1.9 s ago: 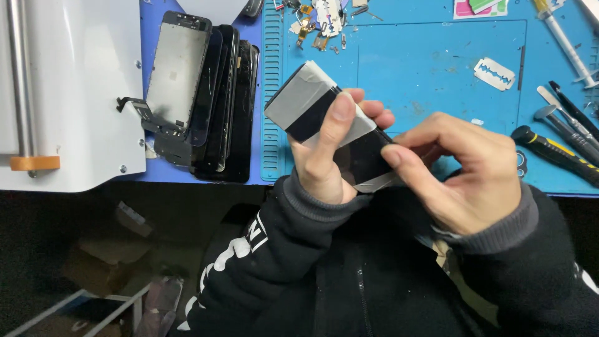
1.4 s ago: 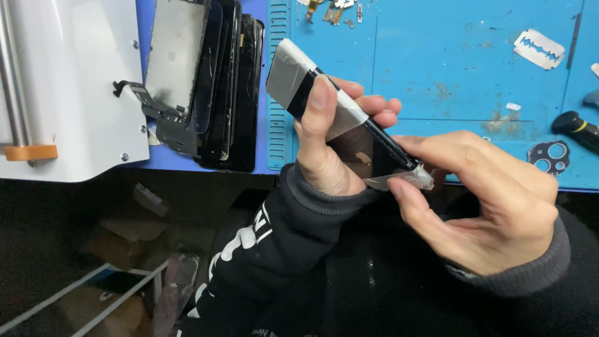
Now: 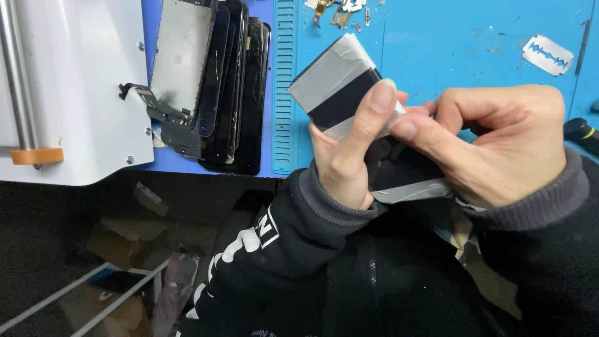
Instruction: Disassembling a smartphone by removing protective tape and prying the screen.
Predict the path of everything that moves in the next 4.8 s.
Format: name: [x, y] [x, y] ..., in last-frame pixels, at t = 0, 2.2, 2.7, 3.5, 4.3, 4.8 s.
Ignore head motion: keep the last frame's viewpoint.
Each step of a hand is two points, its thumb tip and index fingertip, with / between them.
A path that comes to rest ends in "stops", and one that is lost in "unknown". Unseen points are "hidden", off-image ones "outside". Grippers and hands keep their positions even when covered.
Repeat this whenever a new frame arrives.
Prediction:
black smartphone wrapped in tape strips: [367, 122] [428, 94] [399, 86] [347, 57] [352, 67] [355, 64]
left hand: [388, 102]/[389, 113] [462, 126]/[441, 84] [447, 141]/[436, 108] [398, 76]/[346, 33] [410, 78]/[380, 42] [411, 81]/[384, 43]
right hand: [411, 125]/[434, 151] [516, 191]/[546, 147] [479, 154]/[490, 153] outside outside outside

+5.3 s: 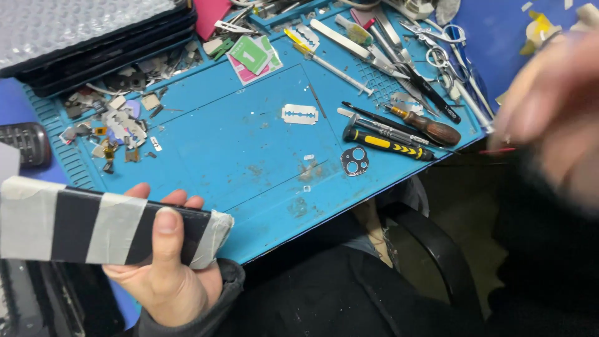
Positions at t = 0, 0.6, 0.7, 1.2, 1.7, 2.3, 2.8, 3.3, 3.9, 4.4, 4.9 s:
black smartphone wrapped in tape strips: [114, 227] [113, 227] [120, 226] [107, 228] [110, 226] [116, 233] [116, 239] [117, 241] [120, 231] [117, 241] [138, 253]
thin blue pry card: hidden outside outside outside [464, 106] [279, 189] [262, 216] [254, 233] [218, 253] [176, 267] [149, 259]
left hand: [167, 211]/[136, 192] [166, 212]/[135, 196] [167, 212]/[133, 196] [156, 210]/[129, 195] [156, 210]/[125, 194] [159, 217]/[139, 194] [158, 226]/[143, 202] [160, 229]/[147, 202] [162, 214]/[155, 203] [161, 225]/[148, 212] [194, 227]/[170, 229]

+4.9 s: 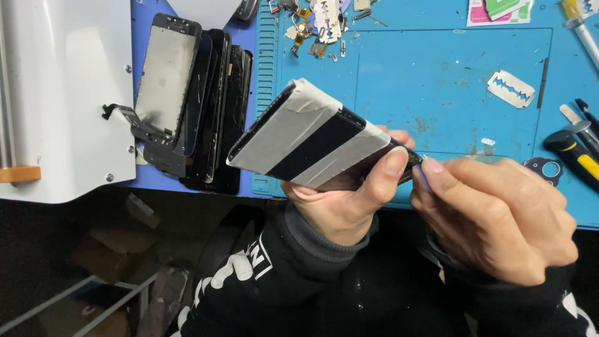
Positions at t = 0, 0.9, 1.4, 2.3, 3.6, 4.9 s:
black smartphone wrapped in tape strips: [332, 145] [328, 148] [332, 146] [328, 142] [336, 157] [333, 136]
thin blue pry card: [424, 174] [419, 178] [420, 175] [418, 175] [429, 198] [434, 177]
left hand: [400, 154]/[376, 141] [393, 153]/[373, 150] [393, 152]/[378, 151] [391, 149]/[382, 150] [394, 160]/[386, 155] [390, 145]/[388, 145]
right hand: [423, 172]/[439, 163] [421, 168]/[434, 165] [419, 168]/[433, 164] [416, 174]/[432, 170] [422, 182]/[444, 182] [422, 172]/[440, 170]

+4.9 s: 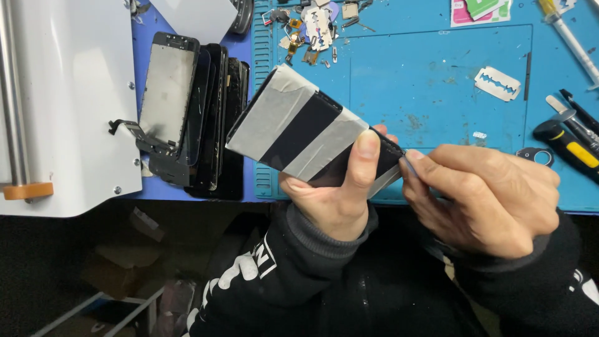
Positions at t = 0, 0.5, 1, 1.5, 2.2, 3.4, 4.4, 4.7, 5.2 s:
black smartphone wrapped in tape strips: [316, 134] [310, 138] [311, 140] [315, 138] [312, 139] [314, 144] [321, 145] [321, 145] [332, 146]
thin blue pry card: [409, 165] [400, 168] [392, 160] [399, 161] [391, 156] [390, 159] [395, 155] [394, 154] [406, 158]
left hand: [370, 139]/[369, 139] [369, 143]/[365, 144] [370, 145]/[364, 147] [371, 144]/[367, 139] [367, 146]/[370, 146] [366, 154]/[370, 150] [365, 157]/[372, 143] [368, 160]/[373, 154] [379, 158]/[386, 141]
right hand: [402, 163]/[416, 159] [398, 168]/[412, 162] [394, 162]/[409, 159] [393, 159]/[412, 156] [395, 159]/[411, 156] [389, 159]/[410, 156] [387, 158]/[412, 155] [384, 156]/[412, 155] [397, 153]/[425, 156]

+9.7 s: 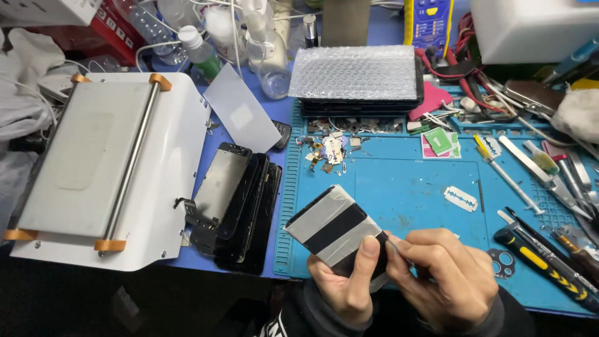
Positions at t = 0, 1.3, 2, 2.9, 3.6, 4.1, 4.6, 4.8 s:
thin blue pry card: [392, 246] [387, 241] [395, 244] [383, 233] [388, 241] [389, 240] [383, 235] [389, 238]
right hand: [389, 245]/[405, 242] [386, 242]/[403, 241] [385, 239]/[401, 239] [380, 233]/[399, 233] [380, 237]/[399, 238] stops

